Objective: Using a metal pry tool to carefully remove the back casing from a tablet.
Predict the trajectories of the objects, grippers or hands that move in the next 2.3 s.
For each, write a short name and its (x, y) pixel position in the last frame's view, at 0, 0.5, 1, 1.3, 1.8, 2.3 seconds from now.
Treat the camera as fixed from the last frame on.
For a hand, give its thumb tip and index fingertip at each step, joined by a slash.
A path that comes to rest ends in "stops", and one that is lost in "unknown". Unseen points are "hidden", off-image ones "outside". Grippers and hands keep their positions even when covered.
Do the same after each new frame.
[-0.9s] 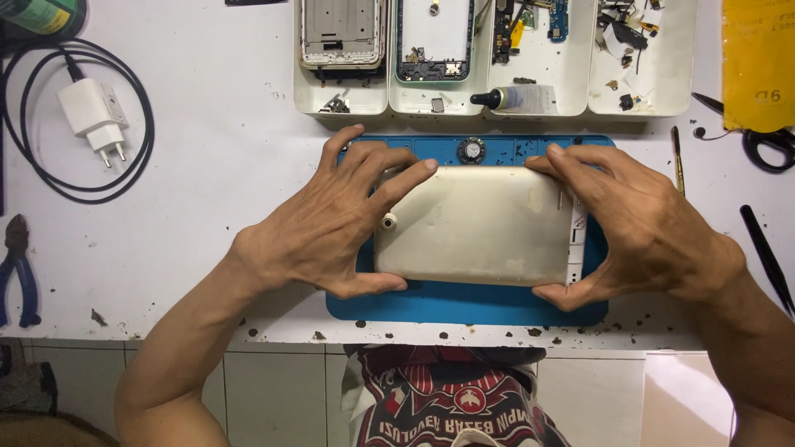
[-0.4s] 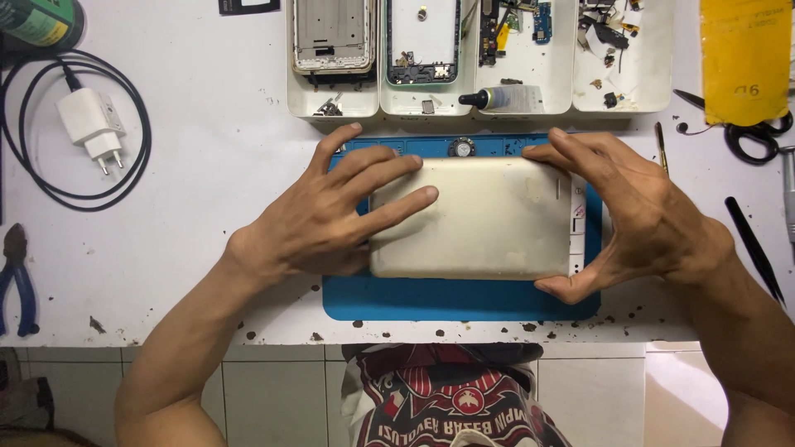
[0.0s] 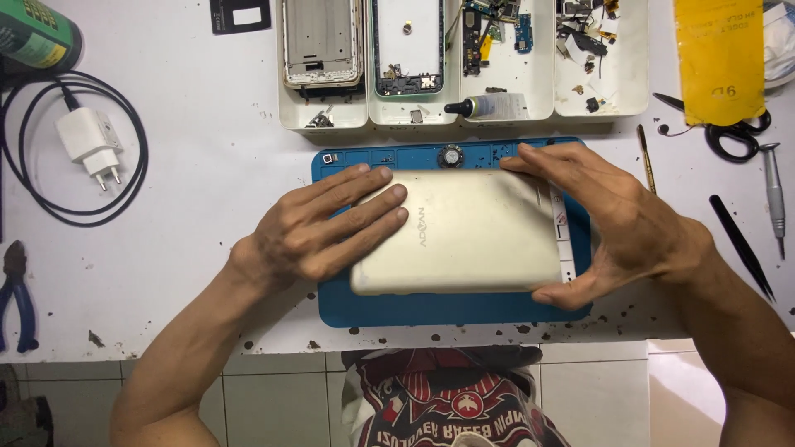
gold tablet back casing: (462, 232) (474, 241) (470, 197) (458, 182) (460, 172) (459, 174)
left hand: (391, 212)/(404, 209) (395, 213)/(406, 216) (384, 213)/(383, 179) (382, 193)/(368, 192) (343, 181)/(371, 147) (370, 193)/(376, 160)
right hand: (531, 299)/(528, 150) (532, 231)/(541, 194) (534, 219)/(540, 190) (530, 207)/(530, 197) (533, 191)/(543, 200) (573, 159)/(535, 183)

